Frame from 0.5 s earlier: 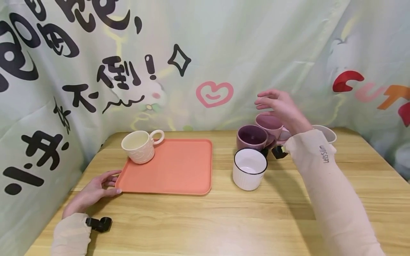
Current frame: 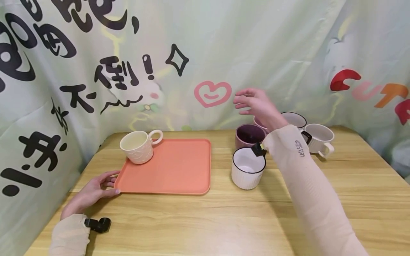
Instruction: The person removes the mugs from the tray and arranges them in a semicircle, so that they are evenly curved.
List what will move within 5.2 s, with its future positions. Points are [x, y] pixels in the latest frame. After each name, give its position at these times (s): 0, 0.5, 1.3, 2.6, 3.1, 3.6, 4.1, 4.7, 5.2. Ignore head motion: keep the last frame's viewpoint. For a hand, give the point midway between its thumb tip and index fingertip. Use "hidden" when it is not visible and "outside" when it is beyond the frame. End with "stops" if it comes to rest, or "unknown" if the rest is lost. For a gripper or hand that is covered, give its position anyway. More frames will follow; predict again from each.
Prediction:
right hand: [239, 97] [218, 101] [194, 117] [170, 134] [166, 135] [162, 132] [161, 133] [157, 143] [158, 144]

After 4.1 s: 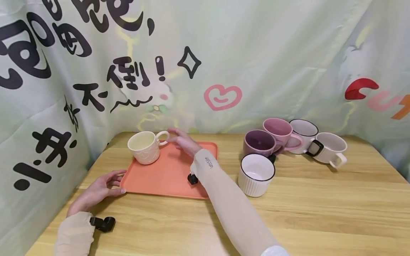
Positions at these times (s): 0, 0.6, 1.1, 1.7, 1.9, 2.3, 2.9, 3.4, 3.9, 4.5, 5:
cream embossed mug with ring handle: [144, 148] [143, 148] [151, 148] [157, 140] [160, 140] [166, 140] [180, 129] [195, 121] [214, 113] [240, 111] [254, 113]
right hand: [169, 135] [164, 144] [165, 145] [176, 140] [179, 140] [185, 139] [201, 130] [218, 123] [238, 117] [263, 116] [279, 119]

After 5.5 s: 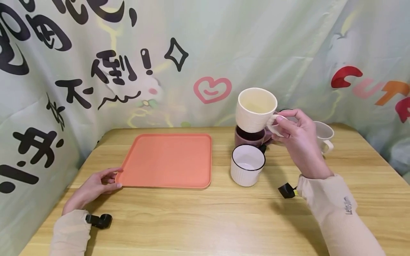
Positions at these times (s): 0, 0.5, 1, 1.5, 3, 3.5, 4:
cream embossed mug with ring handle: [256, 110] [272, 111] [289, 115] [313, 121] hidden hidden [358, 143]
right hand: [282, 116] [299, 119] [318, 124] [345, 132] unknown

